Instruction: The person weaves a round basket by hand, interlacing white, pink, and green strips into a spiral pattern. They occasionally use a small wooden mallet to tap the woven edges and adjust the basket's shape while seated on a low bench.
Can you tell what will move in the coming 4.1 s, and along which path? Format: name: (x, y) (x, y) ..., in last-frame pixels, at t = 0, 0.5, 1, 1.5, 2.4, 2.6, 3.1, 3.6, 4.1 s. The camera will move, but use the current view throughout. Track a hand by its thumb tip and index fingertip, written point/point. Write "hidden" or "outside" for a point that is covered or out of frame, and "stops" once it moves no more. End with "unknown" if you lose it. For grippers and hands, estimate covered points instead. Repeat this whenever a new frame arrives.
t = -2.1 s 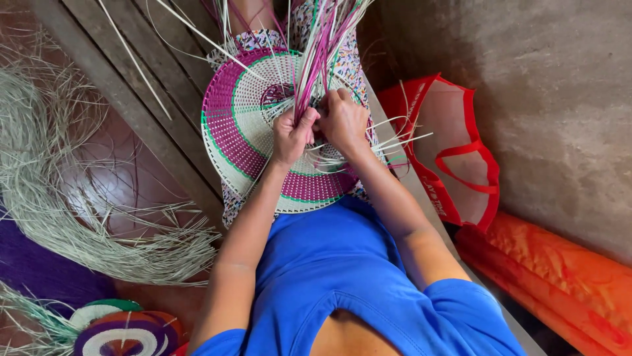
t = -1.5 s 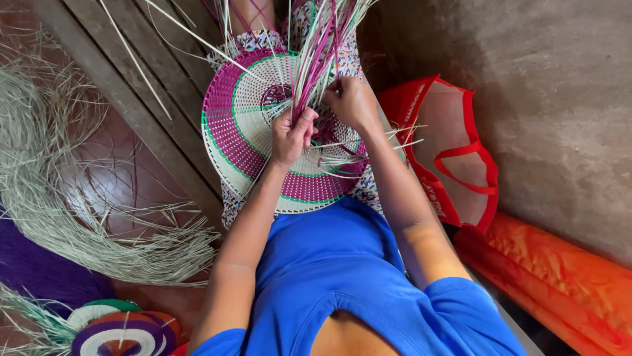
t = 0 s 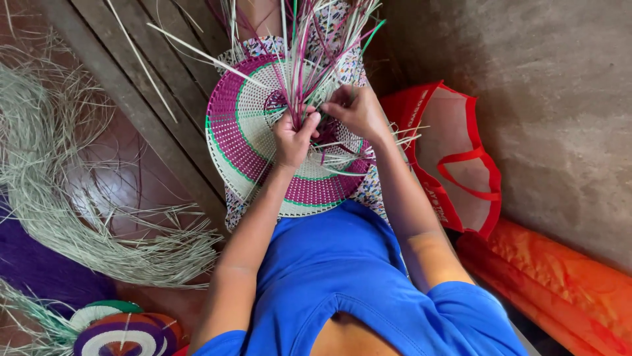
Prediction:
round woven basket in white, pink and green: (288, 135) (288, 135) (288, 135) (289, 134) (288, 135) (288, 133) (282, 131) (277, 136) (270, 128)
left hand: (318, 114)/(315, 113) (323, 105)/(323, 116) (331, 110)/(327, 114) (309, 106)/(309, 103) (312, 109)/(311, 99) (317, 107)/(316, 109) (311, 101)/(307, 95) (274, 99)/(276, 98) (255, 94)/(269, 90)
right hand: (324, 109)/(330, 104) (331, 109)/(329, 98) (338, 99)/(344, 100) (324, 101)/(328, 102) (434, 64)/(436, 64) (464, 66)/(504, 64) (320, 198)/(322, 177) (295, 123)/(328, 83) (407, 105)/(432, 84)

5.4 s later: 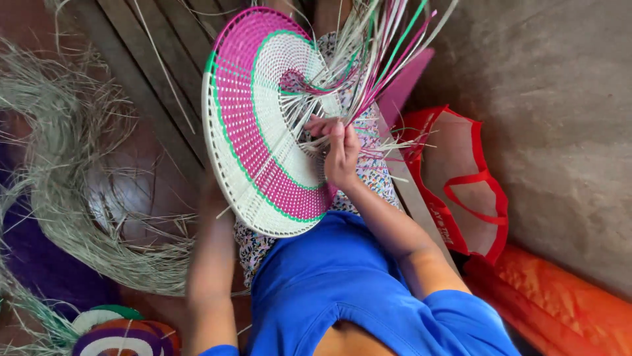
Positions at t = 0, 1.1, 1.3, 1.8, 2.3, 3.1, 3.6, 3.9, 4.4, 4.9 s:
round woven basket in white, pink and green: (276, 123) (360, 160) (369, 161) (310, 143) (359, 137) (372, 153) (372, 153) (362, 147) (386, 91) (340, 20)
left hand: (236, 131)/(231, 143) (164, 69)/(156, 71) (168, 113)/(162, 113) (275, 43)/(313, 39) (328, 74)/(344, 79) (351, 120)/(368, 128) (346, 132)/(363, 141) (322, 116)/(340, 124) (351, 127)/(362, 132) (108, 156)/(109, 156)
right hand: (341, 124)/(322, 135) (359, 163)/(362, 152) (355, 165)/(356, 159) (349, 169)/(346, 156) (362, 120)/(350, 114) (427, 107)/(405, 86) (497, 106)/(501, 121) (539, 95)/(609, 102) (423, 66)/(423, 37) (425, 17)/outside

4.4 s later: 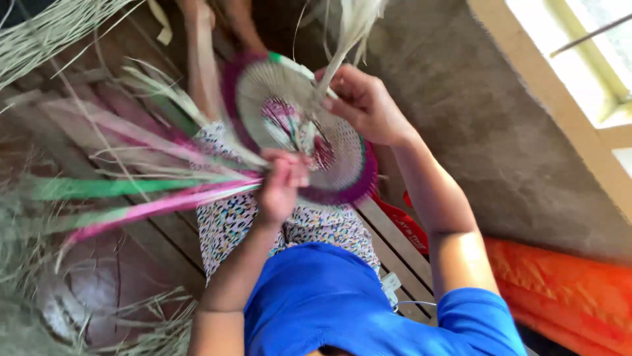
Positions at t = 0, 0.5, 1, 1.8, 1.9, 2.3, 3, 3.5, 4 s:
round woven basket in white, pink and green: (299, 129) (252, 82) (259, 83) (230, 84) (233, 83) (247, 90) (203, 98) (188, 121) (183, 127)
left hand: (279, 164)/(290, 166) (54, 249)/(55, 249) (200, 169)/(192, 157) (250, 154)/(249, 150) (238, 152)/(237, 148) (149, 149)/(110, 133) (224, 117)/(217, 114) (150, 144)/(146, 138) (137, 152)/(131, 144)
right hand: (321, 104)/(315, 83) (313, 68)/(308, 46) (331, 65)/(328, 44) (340, 83)/(341, 62) (343, 85)/(344, 63) (354, 84)/(357, 61) (263, 169)/(257, 166) (222, 163)/(218, 156) (254, 147)/(255, 143)

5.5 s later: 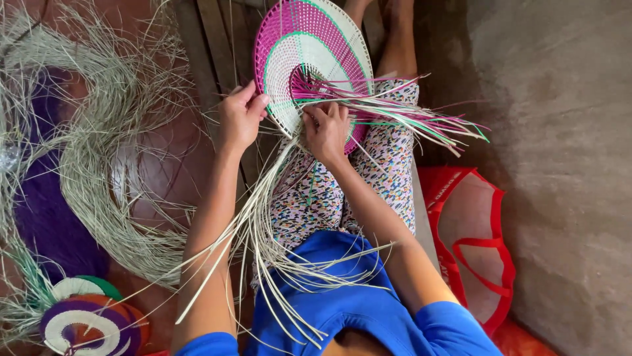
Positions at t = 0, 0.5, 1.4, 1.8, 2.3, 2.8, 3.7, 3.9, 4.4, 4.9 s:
round woven basket in white, pink and green: (314, 77) (311, 76) (303, 84) (302, 83) (299, 85) (302, 84) (293, 84) stops
left hand: (264, 95)/(257, 78) (262, 98)/(252, 80) (286, 107)/(282, 115) (287, 112)/(283, 117) (288, 115)/(283, 115) (291, 128)/(289, 125) (293, 118)/(288, 117) (290, 117)/(286, 117) (295, 119)/(294, 117) (293, 126)/(289, 126)
right hand: (304, 115)/(305, 111) (300, 116)/(301, 113) (293, 123)/(294, 119) (294, 124)/(295, 121) (295, 127)/(297, 128) (296, 123)/(297, 124) (295, 131)/(297, 131) stops

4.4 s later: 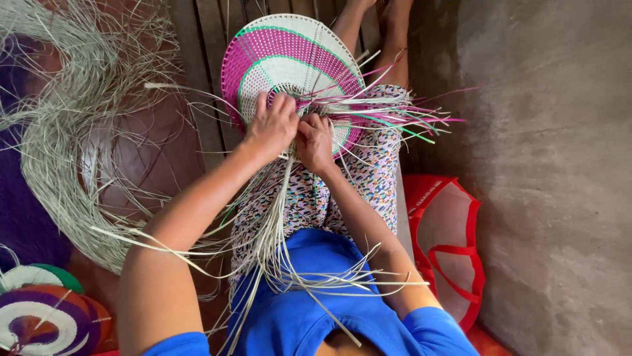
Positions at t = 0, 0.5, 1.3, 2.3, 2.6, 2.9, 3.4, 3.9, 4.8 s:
round woven basket in white, pink and green: (292, 89) (293, 90) (291, 89) (288, 90) (289, 89) (289, 92) (298, 97) (303, 91) (311, 96)
left hand: (291, 125)/(291, 123) (289, 132)/(285, 132) (281, 123)/(272, 128) (285, 129)/(282, 133) (290, 126)/(284, 129) (289, 127)/(283, 130) (298, 132)/(295, 131) (300, 122)/(291, 118) (303, 91)/(293, 90)
right hand: (293, 135)/(295, 135) (292, 135)/(294, 135) (289, 134)/(290, 133) (290, 135)/(291, 134) (293, 135)/(297, 136) (295, 136)/(297, 136) (304, 137)/(308, 137) (302, 133)/(305, 133) (301, 132)/(303, 130)

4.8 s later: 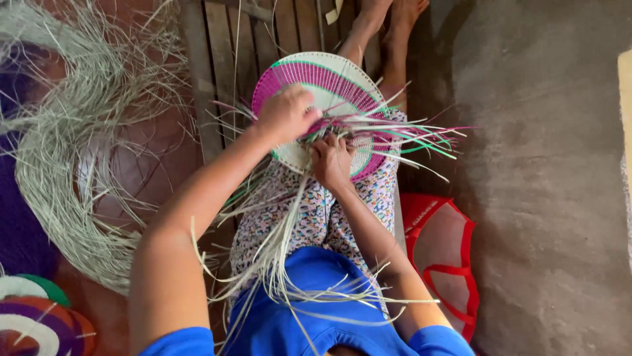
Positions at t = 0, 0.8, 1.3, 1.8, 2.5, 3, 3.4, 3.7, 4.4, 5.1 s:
round woven basket in white, pink and green: (321, 117) (330, 92) (329, 105) (333, 126) (331, 128) (332, 123) (333, 125) (336, 125) (338, 121) (336, 119)
dark-bladed knife with wooden handle: (243, 7) outside (240, 20) (397, 191) (327, 197) (333, 189) (336, 189) (346, 198) (351, 222) (351, 194)
left hand: (315, 112)/(304, 110) (274, 12)/(264, 10) (250, 31)/(249, 27) (358, 228)/(362, 220) (309, 139)/(311, 140) (308, 146)/(308, 149) (305, 146)/(309, 142) (308, 147)/(308, 147) (309, 153)/(307, 148) (312, 148)/(305, 143)
right hand: (309, 150)/(312, 148) (322, 163)/(323, 156) (354, 180)/(352, 170) (412, 161)/(398, 150) (323, 201)/(325, 176) (327, 192)/(329, 170) (333, 194)/(333, 172) (340, 202)/(338, 188) (344, 228)/(344, 211) (322, 178)/(323, 158)

